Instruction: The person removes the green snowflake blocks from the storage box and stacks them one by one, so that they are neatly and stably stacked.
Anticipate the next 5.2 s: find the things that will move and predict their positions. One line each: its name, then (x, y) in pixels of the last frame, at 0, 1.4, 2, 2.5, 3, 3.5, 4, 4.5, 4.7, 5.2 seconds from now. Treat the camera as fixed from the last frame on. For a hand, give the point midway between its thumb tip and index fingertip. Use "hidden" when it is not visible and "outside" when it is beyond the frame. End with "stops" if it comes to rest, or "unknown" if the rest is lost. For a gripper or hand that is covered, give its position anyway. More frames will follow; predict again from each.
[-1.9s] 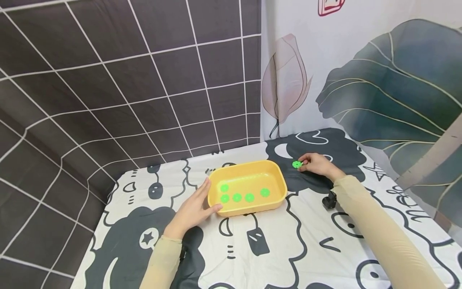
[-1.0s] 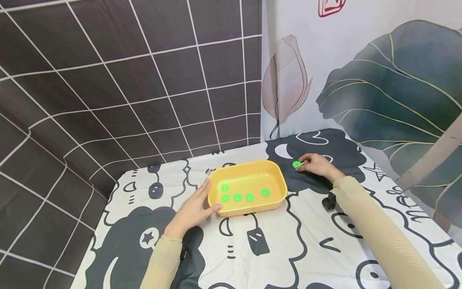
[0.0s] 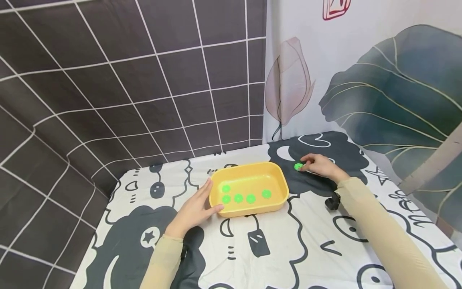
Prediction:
right hand: (304, 164) (271, 154) (260, 170) (261, 179) (265, 187) (268, 193) (270, 194) (269, 194) (268, 191) (263, 188)

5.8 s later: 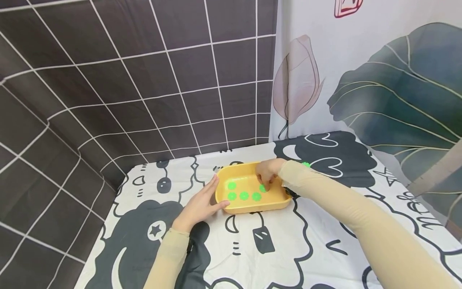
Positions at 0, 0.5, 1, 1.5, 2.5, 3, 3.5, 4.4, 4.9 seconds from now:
green snowflake block: (263, 188) (262, 189) (259, 189) (256, 190) (250, 175) (259, 159) (273, 149) (302, 155) (305, 162)
right hand: (270, 188) (270, 190) (265, 189) (262, 190) (260, 174) (267, 158) (282, 147) (310, 152) (313, 158)

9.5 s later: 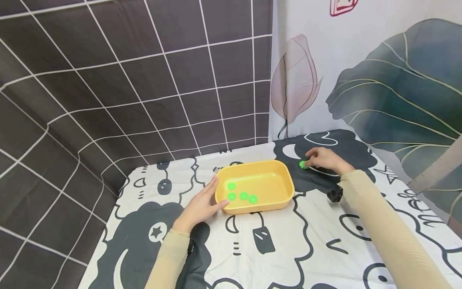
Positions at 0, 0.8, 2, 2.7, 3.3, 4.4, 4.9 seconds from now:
right hand: (308, 160) (278, 150) (252, 175) (253, 195) (254, 197) (255, 193) (253, 191)

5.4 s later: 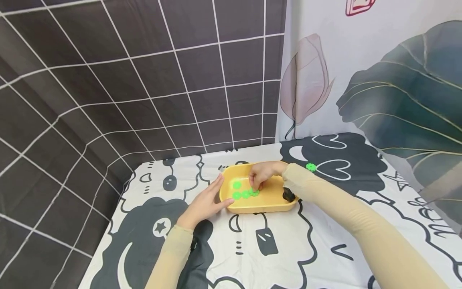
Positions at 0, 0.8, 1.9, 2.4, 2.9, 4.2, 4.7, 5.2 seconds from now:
green snowflake block: (254, 192) (261, 167) (303, 148) (308, 156) (310, 163) (312, 165) stops
right hand: (257, 190) (266, 165) (308, 145) (313, 153) (316, 160) (317, 163) stops

